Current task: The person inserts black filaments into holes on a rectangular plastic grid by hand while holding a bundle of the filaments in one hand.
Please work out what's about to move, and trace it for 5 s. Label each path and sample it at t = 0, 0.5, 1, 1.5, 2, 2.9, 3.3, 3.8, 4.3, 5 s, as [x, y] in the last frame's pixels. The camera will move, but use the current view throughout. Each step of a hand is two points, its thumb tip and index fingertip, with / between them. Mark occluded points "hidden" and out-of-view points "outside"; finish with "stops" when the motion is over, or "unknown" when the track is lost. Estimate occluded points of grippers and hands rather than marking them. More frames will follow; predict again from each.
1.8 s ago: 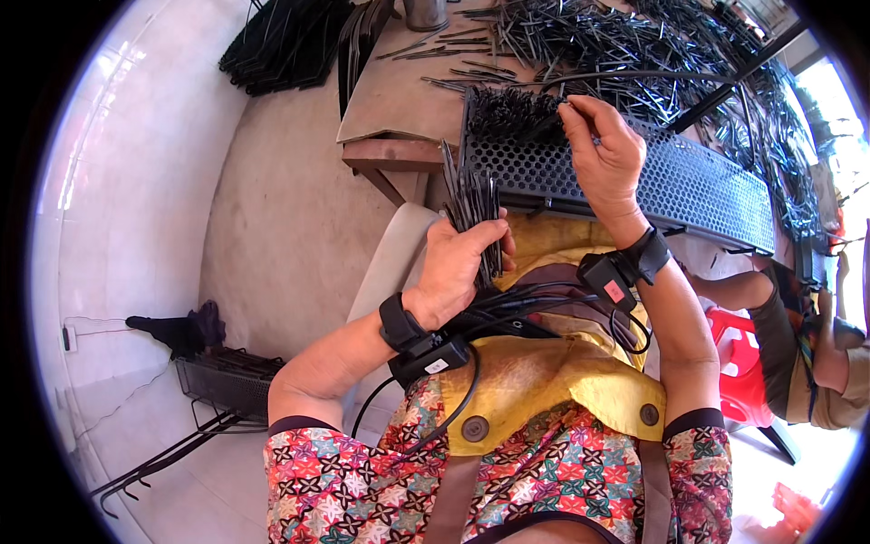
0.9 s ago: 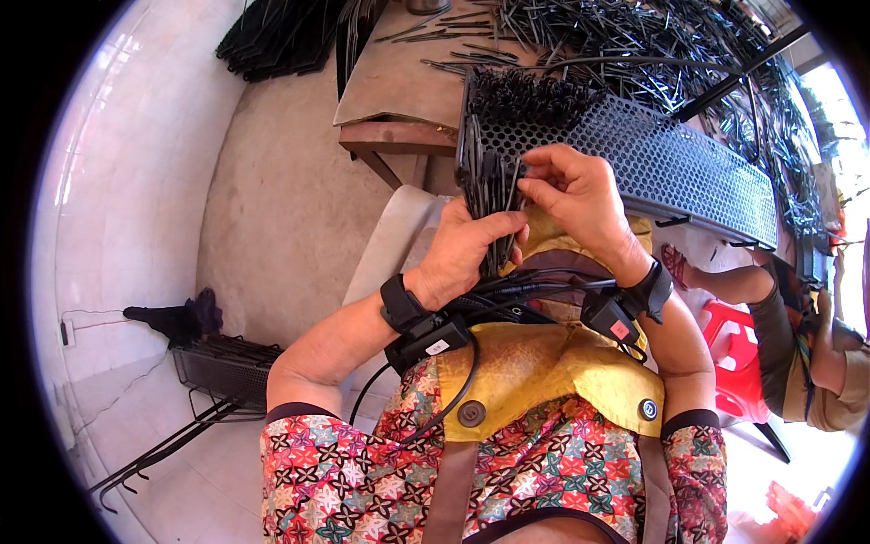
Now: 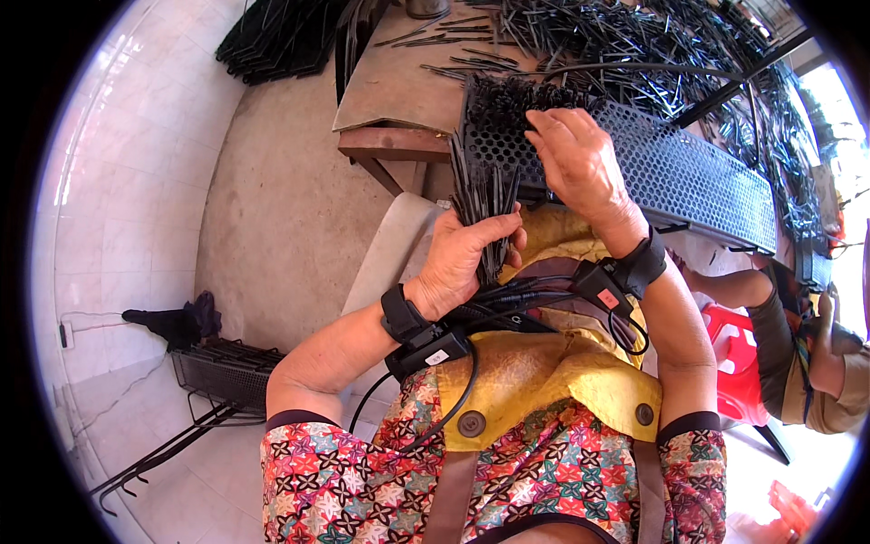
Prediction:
bundle of black filaments: [485, 208] [494, 213] [497, 221] [498, 220] [503, 226] [505, 227] [506, 227] [511, 228] [516, 233] [507, 224]
black filament: hidden hidden hidden hidden hidden [588, 138] [561, 109] hidden hidden hidden
black filament: hidden hidden hidden hidden hidden hidden hidden [520, 210] [550, 182] [576, 122]
left hand: [514, 217]/[519, 213] [532, 231]/[536, 219] [532, 236]/[539, 219] [533, 244]/[538, 225] [540, 253]/[547, 230] [534, 249]/[526, 232] [535, 247]/[534, 236] [538, 251]/[537, 236] [540, 256]/[539, 242] [534, 241]/[534, 234]
right hand: [538, 141]/[529, 113] [523, 201]/[524, 176] [546, 214]/[550, 187] [542, 223]/[546, 185] [546, 222]/[546, 189] [626, 120]/[630, 119] [577, 109]/[577, 100] [534, 189]/[532, 172] [578, 143]/[581, 138] [598, 97]/[606, 96]

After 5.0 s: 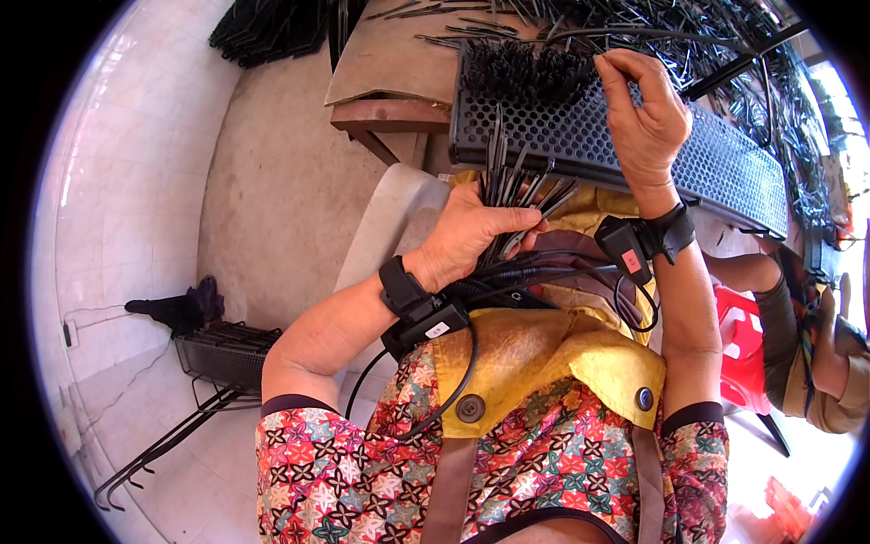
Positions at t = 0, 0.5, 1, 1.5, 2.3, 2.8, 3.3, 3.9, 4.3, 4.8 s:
black filament: hidden hidden [523, 173] [570, 136] [562, 87] hidden hidden hidden hidden hidden
black filament: hidden hidden hidden hidden hidden hidden hidden [563, 152] [550, 205] [538, 211]
left hand: [536, 213]/[536, 205] [536, 212]/[539, 205] [542, 217]/[543, 210] [537, 210]/[540, 215] [540, 215]/[538, 220] [534, 230]/[530, 220] [531, 218]/[531, 216] [528, 204]/[530, 204] [528, 195]/[539, 190] [535, 205]/[538, 191]
right hand: [603, 62]/[612, 60] [563, 102]/[555, 84] [542, 171]/[541, 142] [612, 113]/[619, 101] [580, 93]/[575, 91] [527, 185]/[532, 147] [535, 186]/[535, 159] [609, 133]/[613, 126] [586, 163]/[583, 147] [565, 173]/[564, 154]

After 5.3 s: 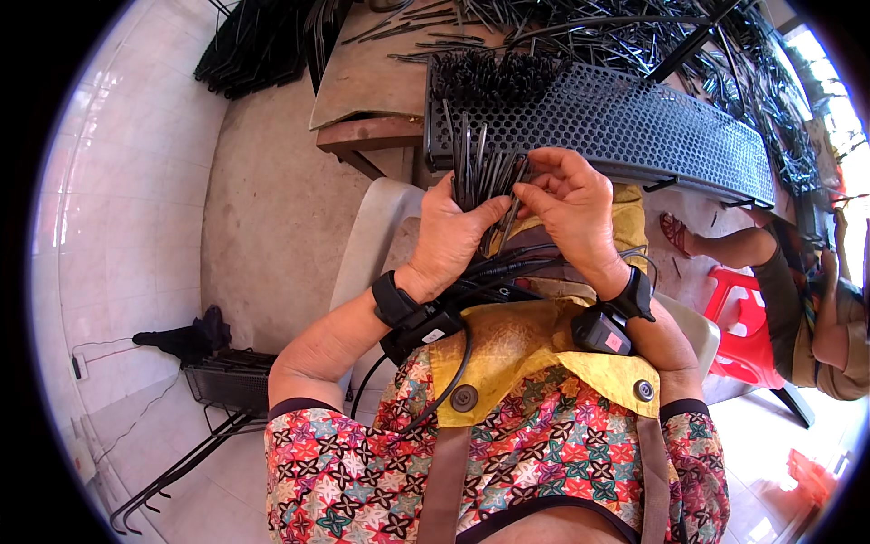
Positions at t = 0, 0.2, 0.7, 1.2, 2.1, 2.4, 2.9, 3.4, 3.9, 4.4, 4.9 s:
bundle of black filaments: [478, 185] [471, 183] [475, 187] [483, 189] [508, 217] [510, 219] [513, 223] [508, 217] [504, 208] stops
black filament: [511, 215] [537, 189] [518, 101] hidden hidden hidden hidden hidden hidden hidden hidden
black filament: hidden hidden hidden hidden hidden hidden hidden hidden hidden [543, 96] [512, 92]
left hand: [507, 201]/[503, 181] [499, 198]/[493, 187] [504, 198]/[503, 196] [510, 205]/[511, 199] [529, 241]/[535, 227] [530, 247]/[536, 228] [532, 245]/[534, 226] [530, 241]/[531, 230] [524, 230]/[524, 218] stops
right hand: [519, 184]/[529, 156] [554, 156]/[562, 133] [540, 83]/[546, 67] [523, 106]/[515, 85] [542, 198]/[542, 196] [541, 185]/[542, 177] [522, 155]/[519, 138] [536, 173]/[548, 153] [529, 171]/[533, 163] [569, 78]/[578, 73] [533, 103]/[520, 86]

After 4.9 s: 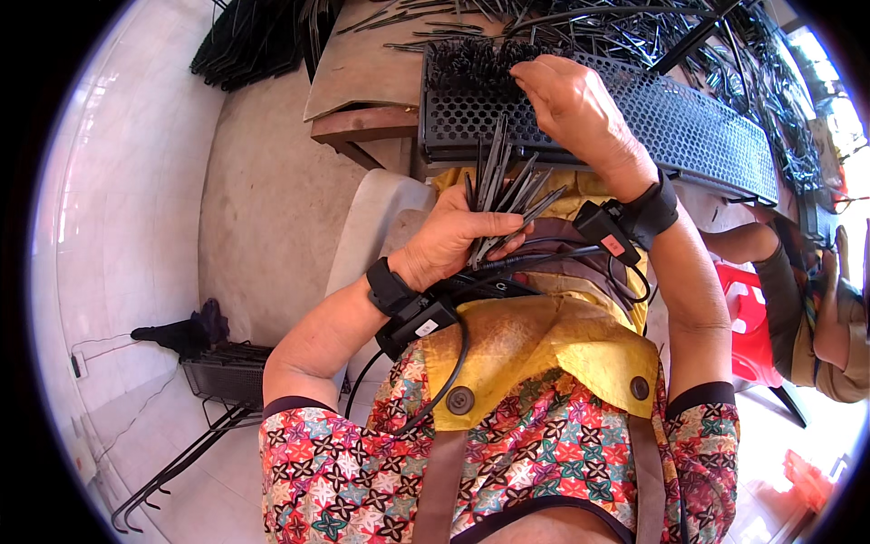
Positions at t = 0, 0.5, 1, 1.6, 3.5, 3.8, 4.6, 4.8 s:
bundle of black filaments: [500, 199] [493, 203] [476, 281] [512, 175] [470, 134] [420, 145] [443, 167] [449, 172]
left hand: [521, 219]/[526, 208] [514, 241]/[520, 237] [510, 259]/[535, 239] [478, 190]/[512, 181] [508, 138]/[513, 143] [453, 137]/[460, 140] [469, 173]/[475, 166] [482, 183]/[483, 176]
right hand: [532, 93]/[519, 75] [529, 264]/[508, 203] [500, 274]/[520, 235] [514, 217]/[501, 185] [567, 139]/[543, 155] [577, 166]/[562, 174] [529, 197]/[527, 186] [508, 157]/[506, 137]

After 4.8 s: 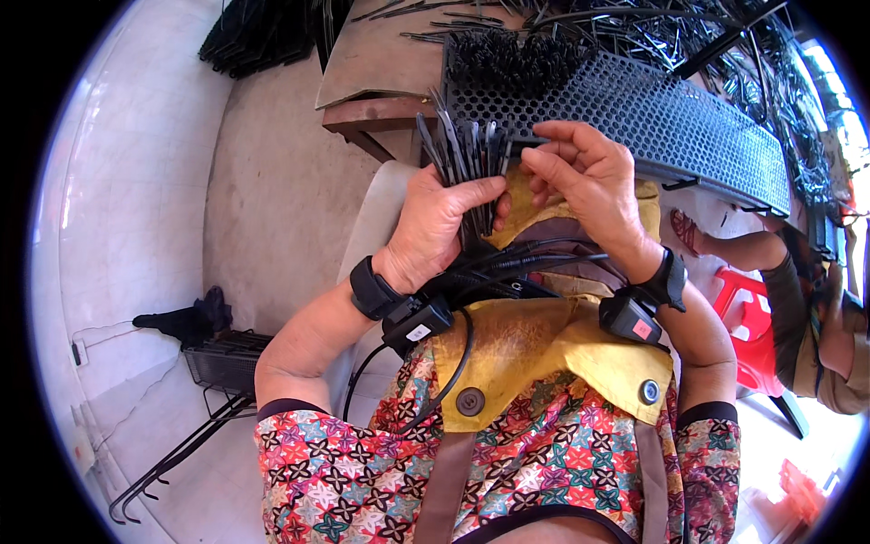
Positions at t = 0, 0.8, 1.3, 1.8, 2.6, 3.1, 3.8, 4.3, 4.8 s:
bundle of black filaments: [469, 167] [436, 168] [440, 166] [448, 164] [454, 164] [456, 170] [448, 177] [457, 168] [451, 176]
black filament: hidden hidden [474, 151] [492, 70] hidden hidden hidden hidden hidden
black filament: hidden hidden hidden hidden [506, 133] [483, 67] hidden hidden hidden
left hand: [503, 181]/[503, 174] [467, 166]/[466, 155] [475, 166]/[472, 160] [473, 163]/[477, 154] [482, 167]/[487, 156] [481, 173]/[481, 164] [476, 178]/[475, 164] [484, 183]/[485, 164] [480, 174]/[483, 170]
right hand: [530, 155]/[529, 134] [496, 53]/[503, 38] [470, 96]/[473, 82] [512, 41]/[520, 30] [514, 96]/[519, 83] [494, 74]/[493, 62] [477, 147]/[484, 137] [490, 151]/[499, 136] [549, 101]/[555, 90]

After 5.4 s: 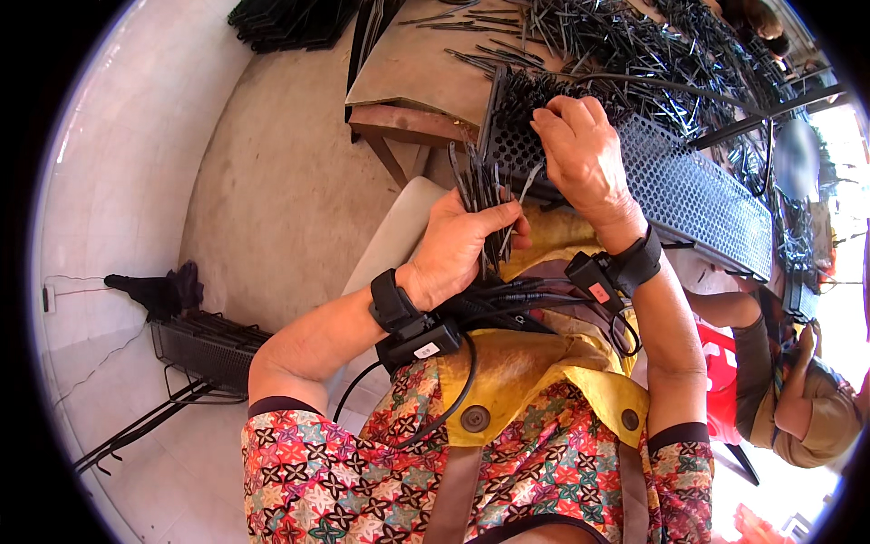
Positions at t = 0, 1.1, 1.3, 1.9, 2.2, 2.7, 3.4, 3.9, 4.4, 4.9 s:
bundle of black filaments: [485, 201] [496, 200] [497, 203] [482, 207] [482, 204] [483, 203] [490, 206] [493, 205] [504, 214] [494, 208]
black filament: hidden hidden hidden [542, 194] [539, 117] hidden hidden hidden hidden hidden
black filament: hidden hidden hidden [509, 207] [511, 204] [511, 203] [557, 128] hidden hidden hidden
black filament: hidden hidden hidden hidden hidden hidden hidden hidden [536, 185] [565, 126]
left hand: [514, 202]/[515, 200] [522, 206]/[526, 198] [525, 209]/[523, 200] [516, 203]/[519, 199] [514, 203]/[516, 197] [514, 203]/[515, 196] [513, 200]/[522, 197] [517, 207]/[521, 198] [532, 224]/[534, 215] [525, 217]/[526, 211]
right hand: [547, 126]/[544, 108] [612, 107]/[622, 105] [589, 115]/[593, 107] [564, 147]/[569, 137] [567, 97]/[580, 89] [531, 127]/[524, 108] [572, 105]/[589, 100] [527, 125]/[530, 107] [561, 144]/[561, 149] [595, 109]/[599, 110]

